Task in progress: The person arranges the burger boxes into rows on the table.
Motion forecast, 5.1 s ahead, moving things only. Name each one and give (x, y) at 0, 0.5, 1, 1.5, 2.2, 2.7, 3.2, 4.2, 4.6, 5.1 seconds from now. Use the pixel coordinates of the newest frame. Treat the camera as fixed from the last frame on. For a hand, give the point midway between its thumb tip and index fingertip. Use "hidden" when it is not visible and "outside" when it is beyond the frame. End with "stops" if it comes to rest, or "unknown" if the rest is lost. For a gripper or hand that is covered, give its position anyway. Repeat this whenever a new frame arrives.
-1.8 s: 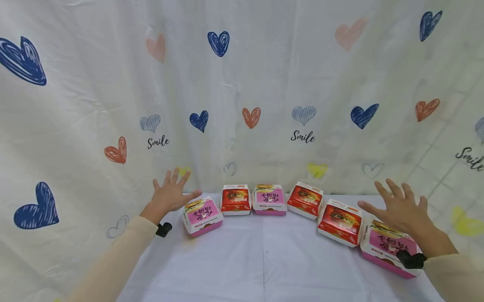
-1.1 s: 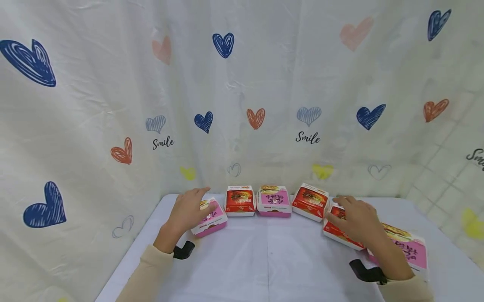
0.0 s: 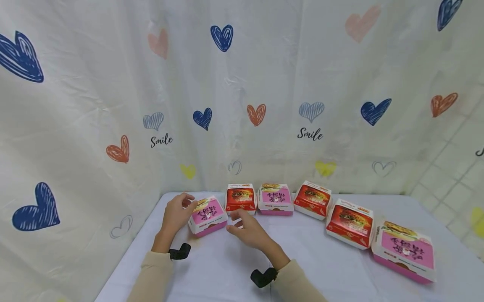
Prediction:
pink burger box: (207, 216) (207, 216) (206, 220) (205, 227) (211, 234) (212, 233) (213, 233) (217, 237) (219, 237) (222, 237)
left hand: (202, 201) (199, 203) (199, 208) (202, 214) (213, 220) (213, 218) (211, 224) (215, 229) stops

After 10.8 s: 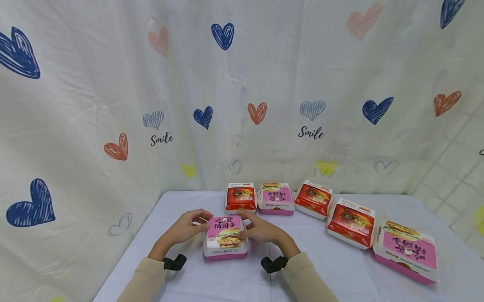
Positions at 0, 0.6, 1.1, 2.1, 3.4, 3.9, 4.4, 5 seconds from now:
left hand: (219, 222) (221, 226) (221, 225) (219, 218) (231, 195) (236, 196) (231, 197) (227, 199)
right hand: (242, 224) (243, 226) (243, 228) (247, 225) (258, 196) (256, 200) (253, 202) (249, 203)

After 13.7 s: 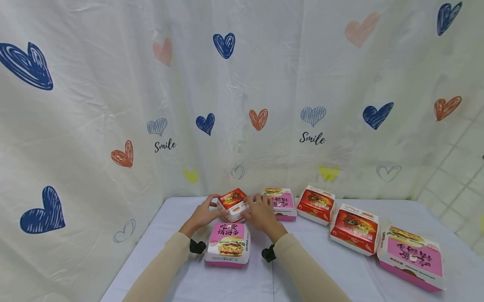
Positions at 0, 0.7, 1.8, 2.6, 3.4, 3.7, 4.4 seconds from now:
left hand: (231, 204) (230, 203) (229, 204) (229, 204) (223, 201) (240, 192) (282, 193)
right hand: (249, 208) (251, 206) (251, 207) (252, 208) (276, 209) (287, 205) (297, 208)

